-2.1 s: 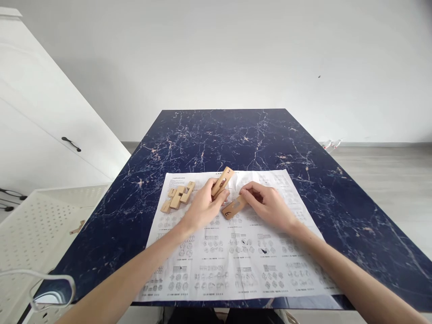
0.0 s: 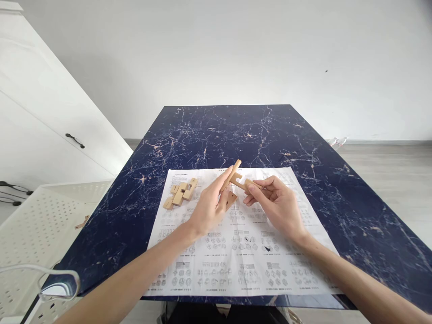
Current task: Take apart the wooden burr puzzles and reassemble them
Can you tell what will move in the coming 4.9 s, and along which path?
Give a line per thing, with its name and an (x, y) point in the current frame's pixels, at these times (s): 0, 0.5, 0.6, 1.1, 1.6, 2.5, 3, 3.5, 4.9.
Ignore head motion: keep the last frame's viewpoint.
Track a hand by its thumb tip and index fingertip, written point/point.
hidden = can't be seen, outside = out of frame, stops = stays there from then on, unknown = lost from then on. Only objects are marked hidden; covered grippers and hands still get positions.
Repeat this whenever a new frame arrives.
flat slotted wooden piece marked 2: (231, 175) (237, 178) (243, 179) (244, 184) (243, 184) (240, 188) (241, 189) (263, 169) (232, 206)
flat notched wooden piece marked 3: (242, 184) (239, 182) (239, 181) (239, 181) (239, 180) (233, 186) (233, 186) (257, 166) (224, 200)
left hand: (232, 187)/(233, 165) (238, 193)/(239, 169) (242, 197)/(244, 171) (241, 200)/(249, 178) (243, 201)/(252, 171) (243, 188)/(245, 194) (243, 188)/(247, 194) (242, 201)/(226, 200) (221, 169)/(224, 174)
right hand: (249, 185)/(254, 188) (249, 186)/(254, 188) (248, 186)/(253, 188) (247, 190)/(253, 191) (248, 190)/(253, 188) (243, 195)/(247, 192) (244, 195)/(248, 193) (264, 173)/(268, 174) (240, 205)/(241, 202)

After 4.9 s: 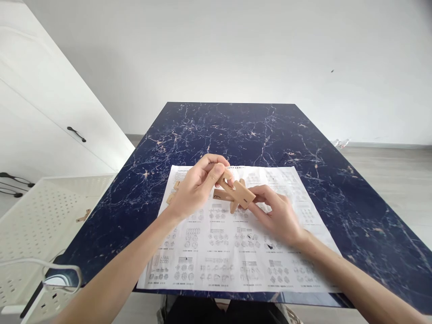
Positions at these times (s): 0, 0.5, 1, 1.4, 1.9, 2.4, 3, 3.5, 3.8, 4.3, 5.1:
flat slotted wooden piece marked 2: (236, 202) (233, 204) (231, 202) (234, 190) (235, 193) (237, 196) (238, 196) (234, 194) (259, 180) (295, 164) (301, 172)
flat notched wooden piece marked 3: (227, 196) (220, 209) (222, 211) (230, 198) (231, 201) (232, 202) (232, 201) (234, 198) (259, 181) (298, 165) (303, 174)
flat notched wooden piece marked 1: (238, 192) (234, 210) (232, 214) (234, 200) (235, 202) (237, 206) (237, 208) (236, 206) (261, 186) (296, 168) (301, 174)
left hand: (228, 164)/(230, 170) (239, 178)/(244, 190) (242, 187)/(246, 191) (248, 212)/(245, 183) (245, 223)/(248, 183) (242, 224)/(246, 191) (240, 228)/(242, 200) (238, 221)/(233, 206) (244, 207)/(240, 179) (236, 199)/(236, 182) (217, 189)/(208, 166)
right hand: (244, 202)/(244, 199) (240, 213)/(235, 212) (241, 214)/(237, 215) (245, 206)/(242, 198) (247, 208)/(244, 198) (247, 208)/(246, 202) (247, 209)/(245, 199) (249, 202)/(247, 196) (276, 172)/(270, 171) (318, 159)/(311, 160) (258, 192)/(253, 191)

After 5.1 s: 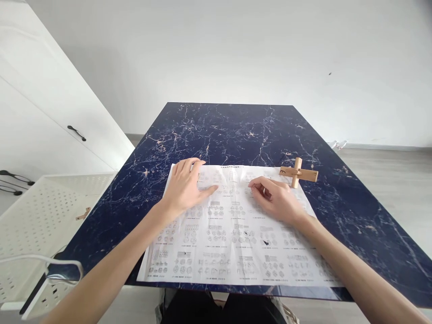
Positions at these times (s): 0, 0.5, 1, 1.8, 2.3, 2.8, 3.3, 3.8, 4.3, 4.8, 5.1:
notched light wooden block: hidden hidden hidden (217, 190) (222, 172) (217, 169) (227, 178) (230, 188) (222, 186) (226, 186) (228, 185)
notched light wooden block: (195, 184) (197, 187) (236, 191) (241, 193) (249, 185) (248, 182) (249, 181) (252, 180) (240, 194) (245, 182) (241, 187)
left hand: (216, 187)/(207, 165) (206, 197)/(200, 178) (247, 204)/(230, 187) (231, 209)/(229, 181) (225, 177)/(231, 167) (219, 171)/(224, 175) (228, 178)/(232, 189) (235, 185)/(233, 198) (227, 171)/(226, 188) (233, 196)/(236, 178) (241, 202)/(238, 174)
right hand: (255, 191)/(250, 190) (254, 190)/(250, 190) (254, 190)/(250, 191) (240, 206)/(238, 185) (243, 199)/(246, 179) (251, 182)/(246, 181) (260, 178)/(252, 182) (264, 177)/(254, 180) (246, 200)/(242, 190) (252, 186)/(249, 180) (248, 192)/(247, 183)

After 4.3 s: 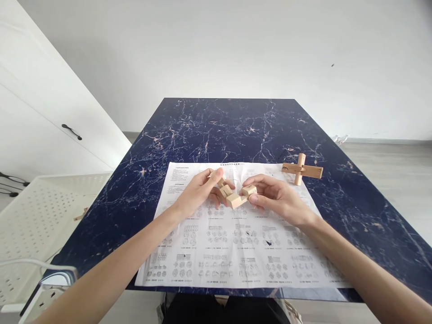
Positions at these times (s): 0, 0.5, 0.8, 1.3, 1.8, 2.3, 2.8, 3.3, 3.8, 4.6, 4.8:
notched light wooden block: (221, 186) (226, 185) (228, 185) (233, 194) (238, 199) (239, 199) (240, 196) (240, 197) (241, 198) (233, 185) (232, 182)
notched light wooden block: (227, 200) (227, 200) (227, 200) (227, 200) (227, 200) (227, 200) (227, 200) (227, 200) (227, 200) (227, 200) (236, 199)
notched light wooden block: (242, 196) (247, 182) (243, 188) (236, 199) (237, 197) (238, 195) (239, 189) (239, 191) (239, 191) (233, 180) (232, 179)
left hand: (226, 169)/(226, 187) (233, 196)/(236, 177) (242, 202)/(238, 172) (250, 212)/(243, 179) (252, 217)/(249, 192) (252, 215)/(249, 187) (254, 210)/(246, 189) (254, 212)/(249, 193) (254, 213)/(249, 195) (242, 196)/(244, 178) (240, 191)/(242, 176)
right hand: (247, 199)/(242, 189) (253, 184)/(250, 178) (249, 191)/(248, 182) (241, 202)/(239, 192) (242, 198)/(241, 193) (242, 195)/(241, 195) (245, 191)/(247, 196) (245, 194)/(247, 196) (244, 194)/(246, 198) (234, 206)/(233, 192) (236, 204)/(233, 192)

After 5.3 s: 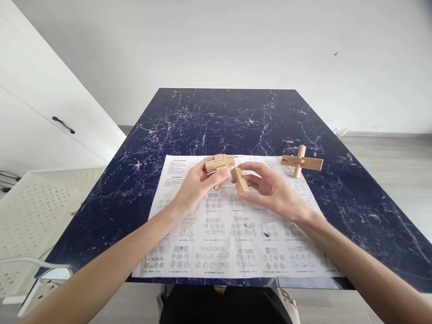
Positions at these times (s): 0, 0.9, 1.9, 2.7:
notched light wooden block: (220, 166) (230, 177) (236, 196) (240, 193)
notched light wooden block: (240, 181) (252, 179) (239, 186) (242, 186)
notched light wooden block: (220, 163) (228, 170) (235, 184) (236, 186)
left hand: (231, 171)/(230, 162) (246, 194)/(232, 162) (249, 212)/(245, 177) (249, 209)/(244, 174)
right hand: (240, 196)/(237, 172) (260, 178)/(239, 175) (242, 196)/(234, 180) (246, 178)/(255, 206)

